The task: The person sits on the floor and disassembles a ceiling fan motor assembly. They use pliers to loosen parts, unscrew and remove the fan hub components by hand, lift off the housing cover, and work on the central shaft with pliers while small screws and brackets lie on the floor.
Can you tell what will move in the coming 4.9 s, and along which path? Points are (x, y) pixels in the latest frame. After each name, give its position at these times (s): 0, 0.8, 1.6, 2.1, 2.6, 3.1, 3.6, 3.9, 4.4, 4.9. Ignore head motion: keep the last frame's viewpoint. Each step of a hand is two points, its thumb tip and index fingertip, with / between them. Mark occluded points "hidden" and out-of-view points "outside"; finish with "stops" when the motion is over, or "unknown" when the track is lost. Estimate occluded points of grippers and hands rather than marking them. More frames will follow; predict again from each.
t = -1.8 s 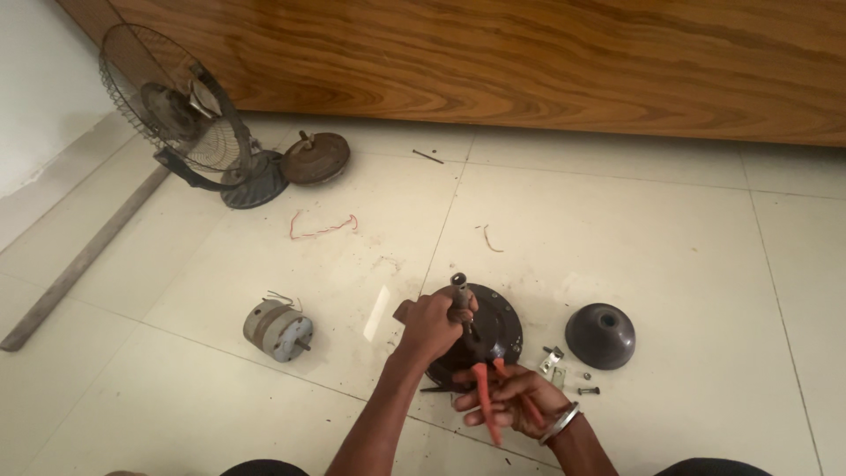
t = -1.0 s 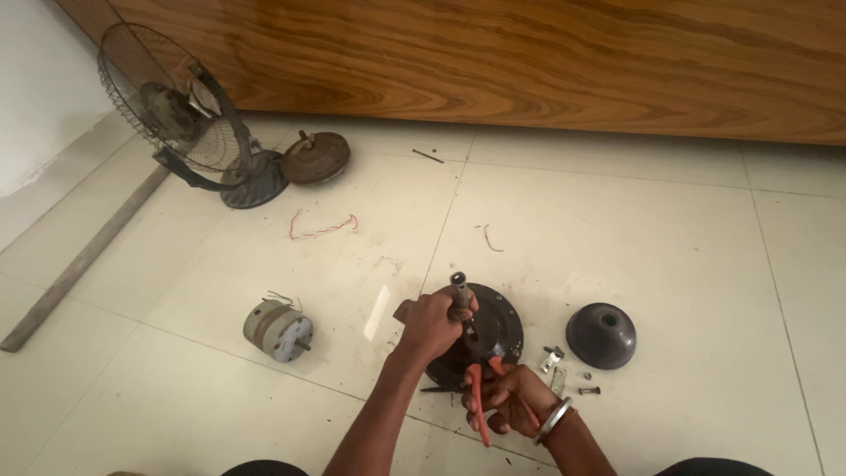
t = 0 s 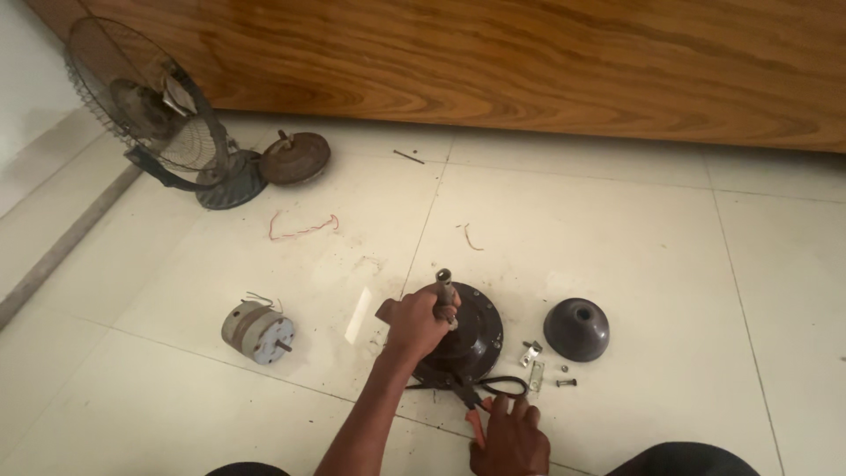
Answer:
short metal downrod pipe: (446, 292) (451, 292) (446, 295) (453, 290) (440, 290) (445, 289) (451, 290) (459, 288) (464, 289) (466, 289)
left hand: (446, 306)/(453, 305) (452, 304)/(458, 303) (443, 316)/(453, 308) (449, 315)/(461, 303) (444, 315)/(449, 305) (448, 306)/(455, 302) (451, 310)/(459, 304) (458, 308)/(464, 304) stops
right hand: (471, 428)/(495, 408) (466, 430)/(491, 408) (457, 333)/(458, 327) (470, 333)/(470, 316) (454, 342)/(448, 332) (461, 336)/(461, 328) (463, 338)/(456, 316) (469, 335)/(473, 329) (472, 329)/(478, 317) (472, 329)/(480, 320)

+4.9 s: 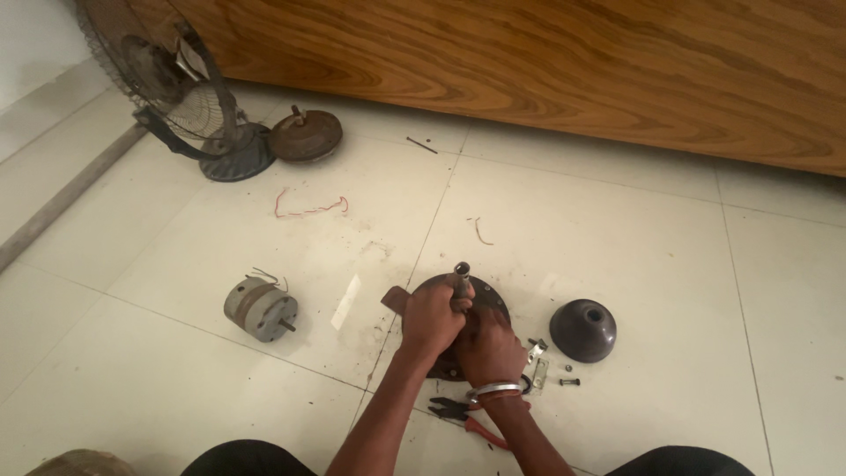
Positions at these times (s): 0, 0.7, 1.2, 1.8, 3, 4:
left hand: (456, 307)/(464, 299) (455, 304)/(465, 293) (463, 300)/(466, 293) (464, 297)/(472, 292) (444, 320)/(458, 305) (447, 316)/(443, 306)
right hand: (464, 324)/(473, 315) (467, 323)/(472, 316) (475, 339)/(479, 340) (481, 413)/(490, 412) (491, 431)/(497, 424) (490, 420)/(494, 417)

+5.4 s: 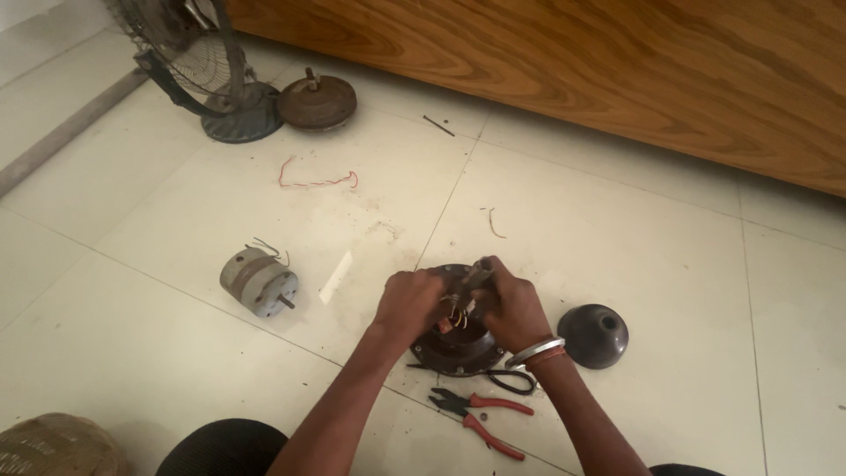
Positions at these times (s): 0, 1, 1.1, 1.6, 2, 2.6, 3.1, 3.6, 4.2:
short metal downrod pipe: (475, 278) (468, 273) (469, 273) (472, 270) (476, 269) (540, 337) (522, 380) (510, 349) (510, 349)
left hand: (452, 304)/(445, 302) (440, 297)/(438, 319) (438, 295)/(438, 321) (438, 291)/(440, 321) (426, 301)/(437, 324) (453, 351)/(457, 346) (468, 393)/(463, 386) (457, 383)/(448, 384) (443, 355)/(433, 372)
right hand: (480, 293)/(480, 265) (469, 291)/(469, 263) (471, 291)/(469, 264) (473, 289)/(471, 258) (480, 282)/(478, 258) (539, 333)/(543, 335) (513, 384)/(530, 371) (533, 376)/(540, 357) (521, 393)/(529, 385)

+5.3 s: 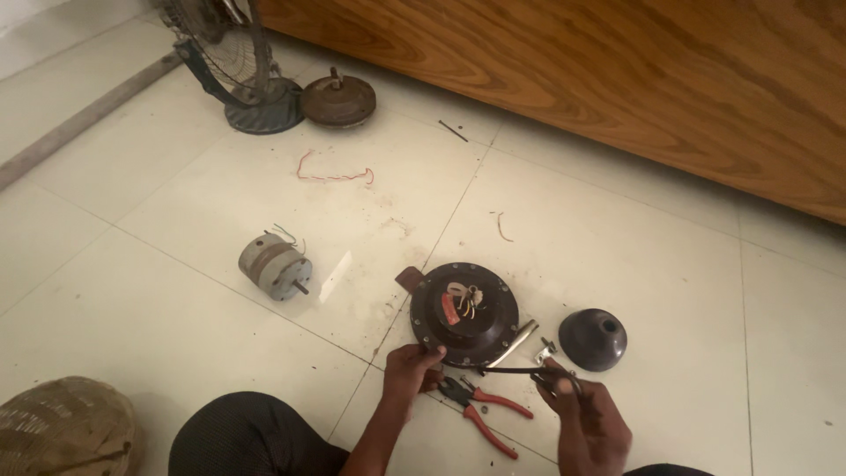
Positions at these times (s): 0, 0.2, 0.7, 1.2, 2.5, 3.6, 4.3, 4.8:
black loop-handled screwdriver: (509, 370) (513, 361) (536, 388) (496, 419) (464, 372) stops
left hand: (442, 348)/(440, 356) (448, 352)/(442, 360) (471, 324)/(449, 292) (462, 303)/(463, 299) (426, 307)/(441, 296) (424, 305)/(435, 296) stops
right hand: (565, 383)/(555, 380) (561, 370)/(553, 361) (580, 405)/(571, 407) (524, 426)/(503, 428) (471, 397)/(449, 408) (468, 391)/(448, 409) (474, 387)/(463, 409) (463, 393)/(444, 402)

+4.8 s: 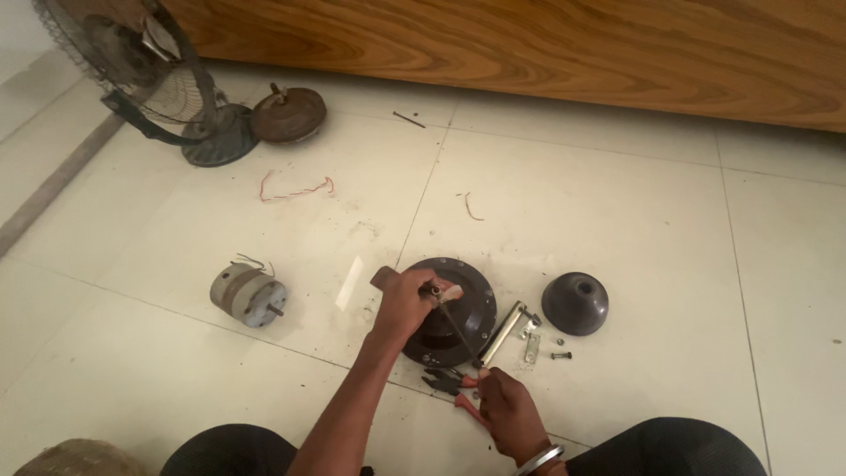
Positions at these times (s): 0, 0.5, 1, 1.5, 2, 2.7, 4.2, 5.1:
right hand: (486, 372)/(470, 384) (489, 370)/(489, 396) (489, 372)/(480, 395) (495, 373)/(491, 401) (490, 371)/(485, 400) (484, 382)/(480, 394) (491, 384)/(492, 375) (480, 385)/(477, 374)

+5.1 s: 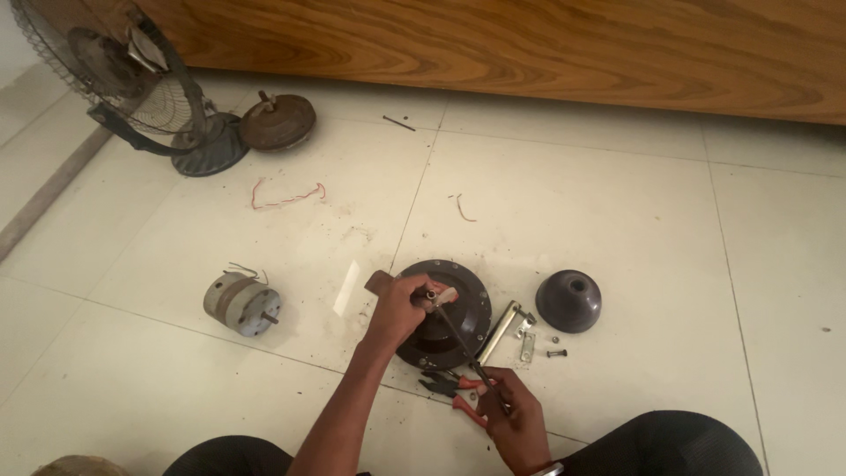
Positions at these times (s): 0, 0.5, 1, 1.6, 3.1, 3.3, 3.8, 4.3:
black loop-handled screwdriver: (473, 360) (471, 362) (466, 365) (473, 362) (471, 340) (469, 345) (467, 360) (461, 360)
right hand: (480, 386)/(477, 375) (479, 387)/(473, 380) (471, 390)/(472, 399) (499, 389)/(485, 385) (466, 372)/(475, 355) (471, 371)/(477, 355) (478, 385)/(472, 373) (470, 378)/(462, 371)

